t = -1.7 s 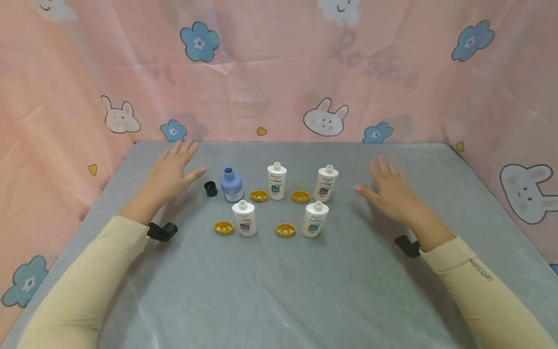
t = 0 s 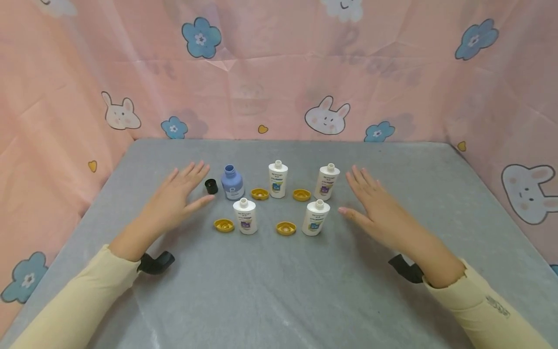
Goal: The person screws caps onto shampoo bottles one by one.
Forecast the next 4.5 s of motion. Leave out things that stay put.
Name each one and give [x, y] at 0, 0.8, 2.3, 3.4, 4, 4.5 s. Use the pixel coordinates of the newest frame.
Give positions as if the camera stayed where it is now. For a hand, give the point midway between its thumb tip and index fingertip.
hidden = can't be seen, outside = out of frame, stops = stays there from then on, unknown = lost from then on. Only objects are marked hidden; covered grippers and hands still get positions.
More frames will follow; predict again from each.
left hand: [221, 182] [231, 199] [236, 216] [237, 224] stops
right hand: [349, 191] [323, 203] [269, 225] [262, 215] [253, 214] [251, 213]

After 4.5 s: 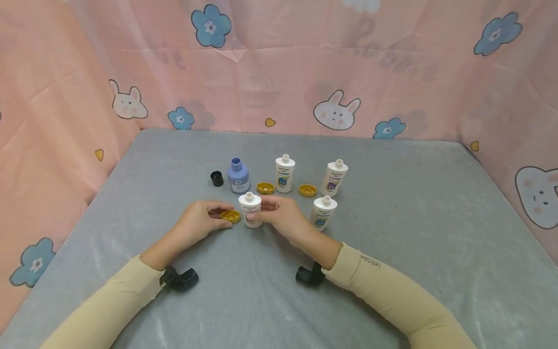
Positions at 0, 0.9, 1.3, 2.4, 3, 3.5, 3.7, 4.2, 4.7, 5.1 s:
white shampoo bottle with purple label: [251, 210] [274, 204] [283, 203] [290, 203] [287, 202] [286, 206] [286, 208] [286, 210] stops
gold oval bottle cap: [230, 216] [236, 192] [250, 183] [254, 177] [255, 175] [259, 181] [262, 183] [265, 189] [266, 193] [266, 196]
left hand: [242, 216] [248, 194] [261, 185] [265, 178] [265, 176] [266, 182] [268, 185] [272, 190] [274, 193] [275, 194]
right hand: [256, 208] [278, 199] [287, 199] [293, 197] [291, 195] [288, 201] [287, 202] [286, 205] stops

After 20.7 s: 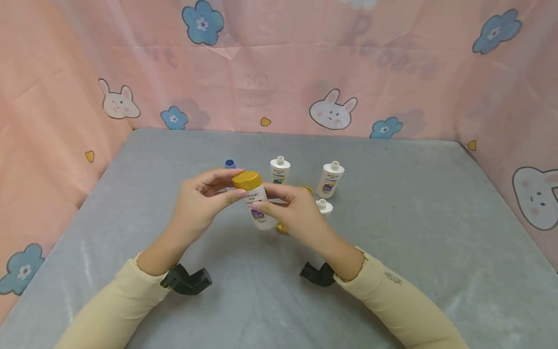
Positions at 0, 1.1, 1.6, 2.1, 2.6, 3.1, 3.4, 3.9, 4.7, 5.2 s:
white shampoo bottle with purple label: [259, 206] [244, 209] stops
gold oval bottle cap: [247, 180] [237, 191] [238, 194] stops
left hand: [254, 183] [245, 192] [245, 195] [246, 196] [246, 196] [244, 191] [245, 188] [263, 196] [306, 210] [305, 220]
right hand: [260, 196] [253, 201] [253, 202] [254, 204] [255, 204] [257, 202] [260, 198] [277, 188] [324, 185] [330, 195]

